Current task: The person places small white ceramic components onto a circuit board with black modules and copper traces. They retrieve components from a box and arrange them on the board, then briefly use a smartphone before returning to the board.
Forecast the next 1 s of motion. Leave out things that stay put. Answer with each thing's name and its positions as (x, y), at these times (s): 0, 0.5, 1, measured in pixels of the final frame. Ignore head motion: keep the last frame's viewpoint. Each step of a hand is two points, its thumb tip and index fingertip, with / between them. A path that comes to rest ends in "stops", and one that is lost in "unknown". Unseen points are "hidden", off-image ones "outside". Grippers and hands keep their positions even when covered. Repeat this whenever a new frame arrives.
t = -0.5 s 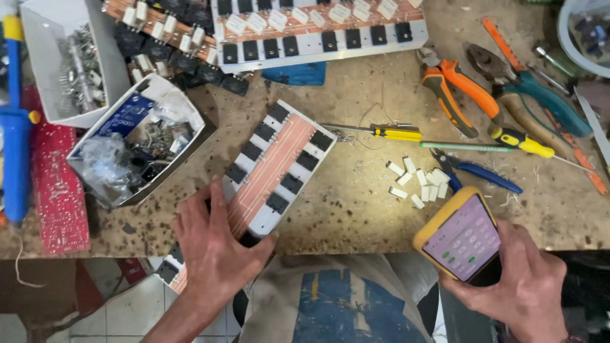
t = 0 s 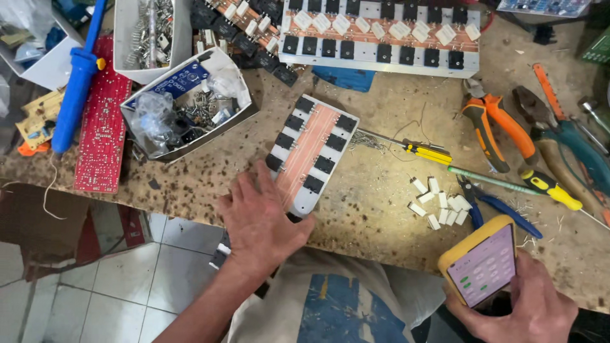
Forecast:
long circuit board with black modules and bare copper traces: (285, 191) (303, 198) (302, 198)
smartphone in yellow case: (482, 267) (465, 270) (447, 267)
left hand: (317, 214)/(257, 161) (340, 221)/(282, 154) (335, 241)/(291, 163)
right hand: (448, 285)/(507, 253) (434, 295)/(485, 257) (423, 290)/(479, 251)

